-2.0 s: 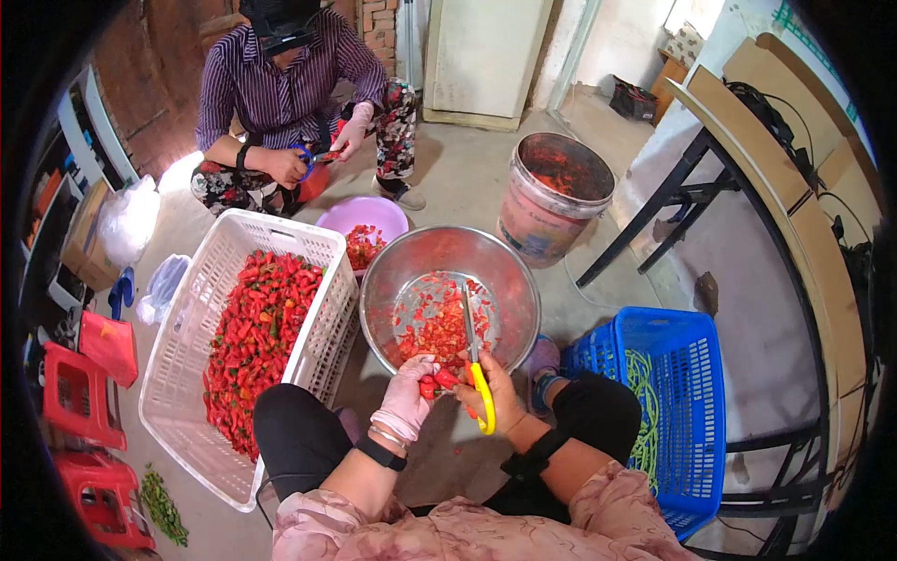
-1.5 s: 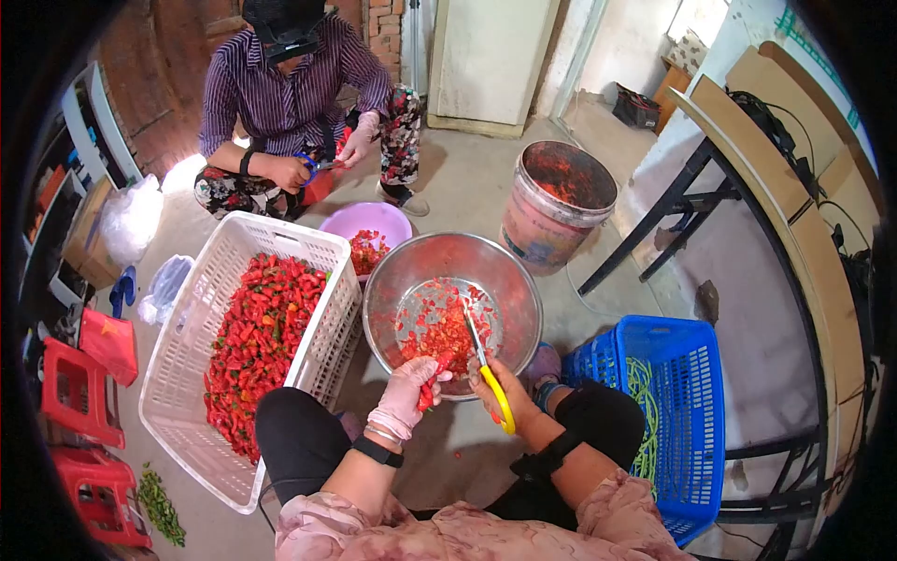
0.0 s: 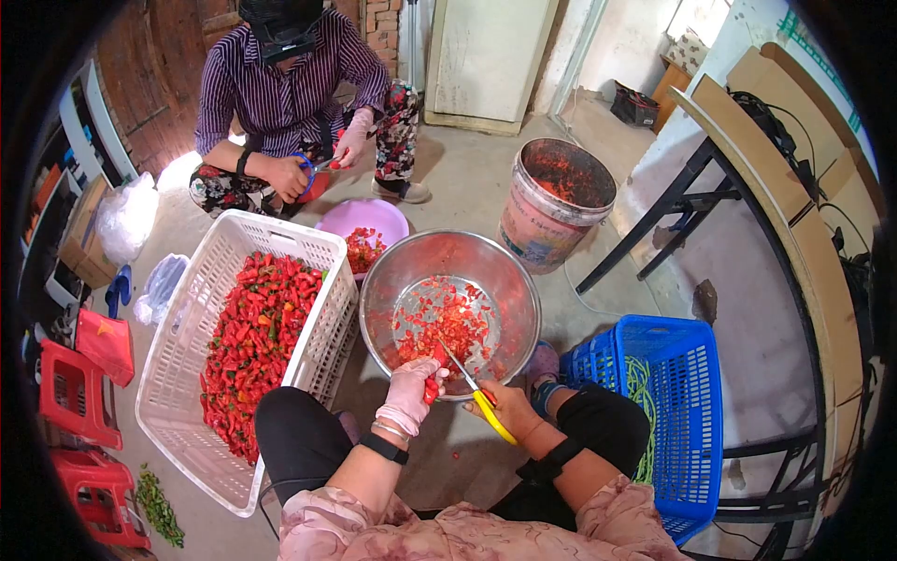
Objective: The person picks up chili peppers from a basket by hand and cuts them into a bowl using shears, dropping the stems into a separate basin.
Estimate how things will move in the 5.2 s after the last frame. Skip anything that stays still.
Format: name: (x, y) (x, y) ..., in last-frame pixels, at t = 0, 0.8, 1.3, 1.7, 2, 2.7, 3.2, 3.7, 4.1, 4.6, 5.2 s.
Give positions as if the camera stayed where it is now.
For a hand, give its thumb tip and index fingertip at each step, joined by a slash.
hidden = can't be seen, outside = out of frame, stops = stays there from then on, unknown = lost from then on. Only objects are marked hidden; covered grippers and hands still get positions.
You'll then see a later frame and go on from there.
right hand: (468, 408)/(478, 383) (470, 408)/(480, 386) (464, 413)/(482, 385) (467, 411)/(481, 382) (465, 414)/(480, 384) (466, 410)/(477, 383) (464, 409)/(480, 375) (462, 408)/(465, 392) (470, 402)/(466, 400) stops

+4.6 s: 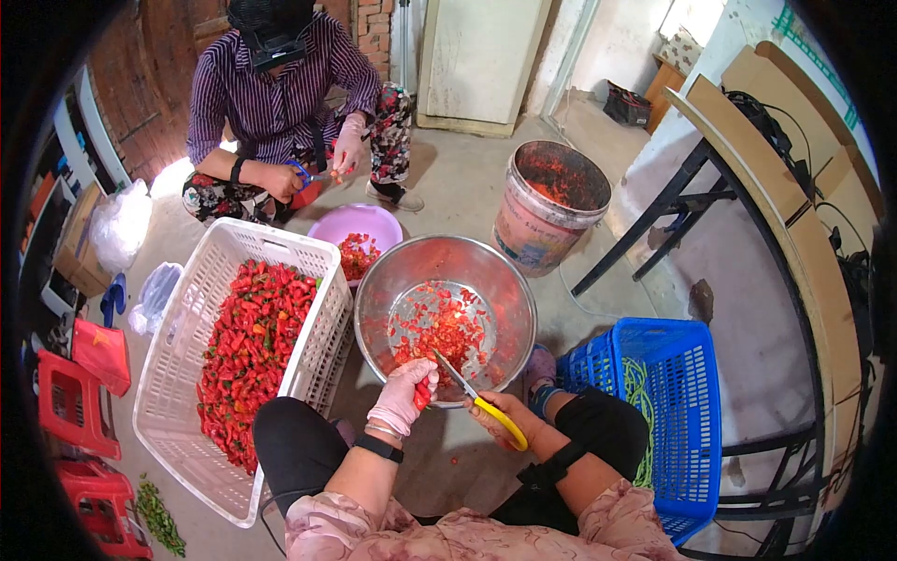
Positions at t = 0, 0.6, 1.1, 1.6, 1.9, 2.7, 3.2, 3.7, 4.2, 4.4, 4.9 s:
yellow-handled shears: (476, 400) (475, 400) (483, 383) (487, 387) (479, 392) (472, 391) (474, 392) (476, 395) (472, 392) (476, 389) (476, 397)
handful of red chili peppers: (423, 393) (429, 395) (420, 408) (417, 399) (411, 379) (433, 395) stops
left hand: (427, 364)/(432, 366) (432, 365)/(438, 368) (432, 384)/(434, 389) (421, 384)/(428, 382) (410, 367)/(420, 353) (432, 367)/(432, 368) (443, 370)/(446, 369) (437, 369)/(442, 371) stops
right hand: (469, 410)/(467, 413) (469, 412)/(462, 408) (472, 392)/(474, 393) (478, 394)/(477, 398) (472, 399)/(468, 398) (459, 407)/(470, 386) (463, 408)/(480, 375) (464, 411)/(481, 381) (463, 414)/(480, 384) (471, 405)/(483, 373) (465, 415)/(474, 389)

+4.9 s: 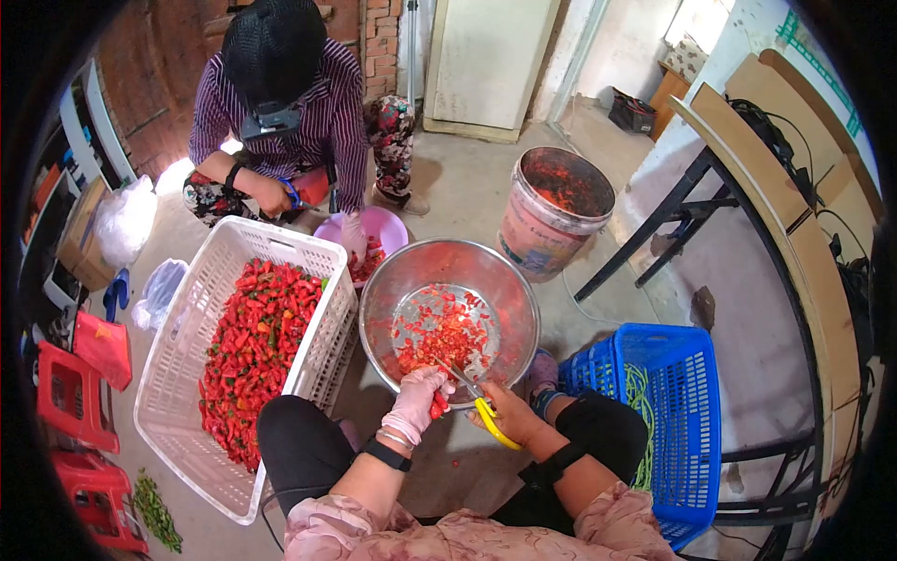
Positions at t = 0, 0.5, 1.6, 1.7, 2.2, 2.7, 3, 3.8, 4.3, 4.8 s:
handful of red chili peppers: (439, 400) (439, 392) (438, 397) (438, 399) (437, 398) (434, 398) (441, 394) (431, 383) (422, 390) (419, 407)
left hand: (441, 372)/(447, 375) (441, 374)/(443, 372) (438, 370)/(440, 367) (439, 370)/(443, 368) (436, 372)/(442, 370) (434, 367)/(440, 375) (438, 368)/(443, 375) (438, 374)/(435, 370) (432, 387)/(431, 389) (421, 388)/(429, 385)

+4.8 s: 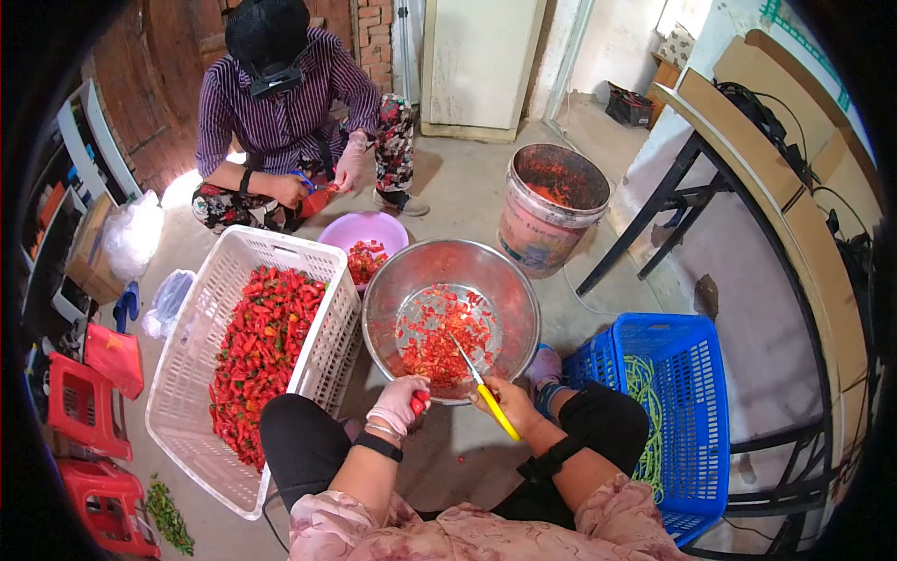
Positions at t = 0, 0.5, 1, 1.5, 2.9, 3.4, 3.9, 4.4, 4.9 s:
handful of red chili peppers: (419, 403) (425, 374) (438, 392) stops
left hand: (421, 383)/(429, 381) (424, 370)/(429, 352) (442, 369)/(445, 365) (437, 367)/(441, 368) (435, 372)/(439, 373) (433, 369)/(437, 369) (432, 368)/(436, 369) (435, 370)/(439, 371) (433, 365)/(437, 363)
right hand: (472, 398)/(475, 387) (468, 402)/(473, 388) (463, 402)/(478, 378) (465, 405)/(480, 380) stops

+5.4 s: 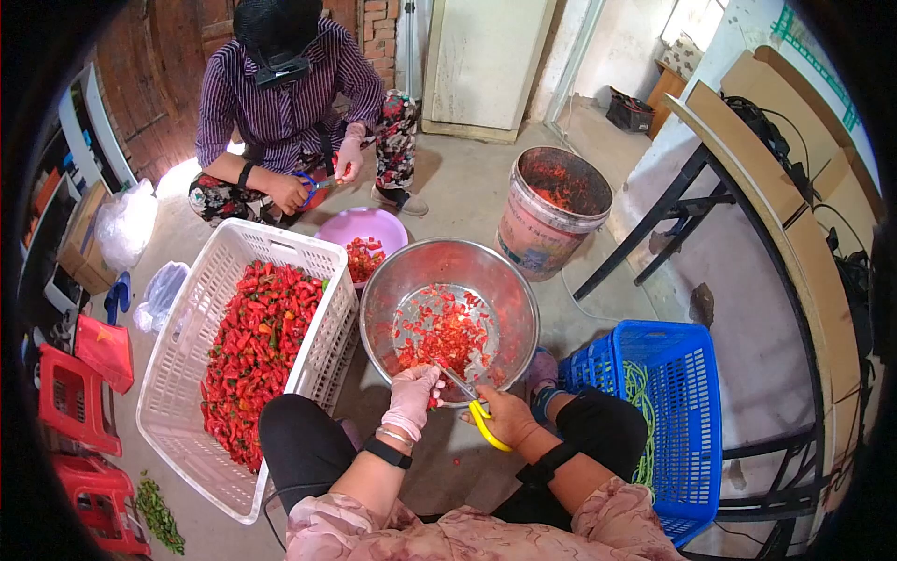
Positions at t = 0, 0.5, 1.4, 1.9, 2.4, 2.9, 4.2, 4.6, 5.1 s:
handful of red chili peppers: (433, 394) (434, 391) (427, 400) (426, 399) (425, 398) (422, 398) (427, 369) (432, 369) (439, 370)
left hand: (437, 371)/(439, 371) (433, 365)/(436, 365) (439, 374)/(443, 377) (437, 371)/(441, 376) (434, 371)/(436, 382) (428, 368)/(425, 380) (429, 367)/(429, 354) (437, 369)/(436, 367) (443, 378)/(435, 365)
right hand: (465, 417)/(480, 389) (468, 413)/(480, 390) (467, 418)/(476, 390) (470, 417)/(481, 387) (469, 417)/(467, 399) (468, 421)/(464, 404) (476, 402)/(480, 388) (471, 414)/(480, 385) (468, 414)/(481, 383)

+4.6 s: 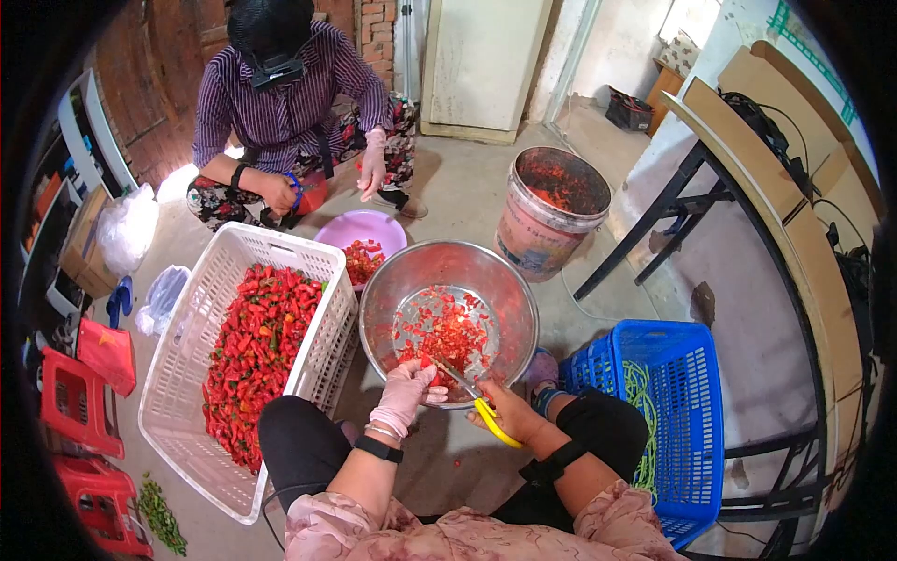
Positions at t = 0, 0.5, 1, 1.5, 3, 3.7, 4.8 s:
right hand: (469, 415)/(478, 385) (467, 415)/(480, 384) (469, 416)/(482, 390) (466, 416)/(480, 388) (465, 417)/(477, 393) (469, 412)/(486, 386) (470, 418)/(470, 403)

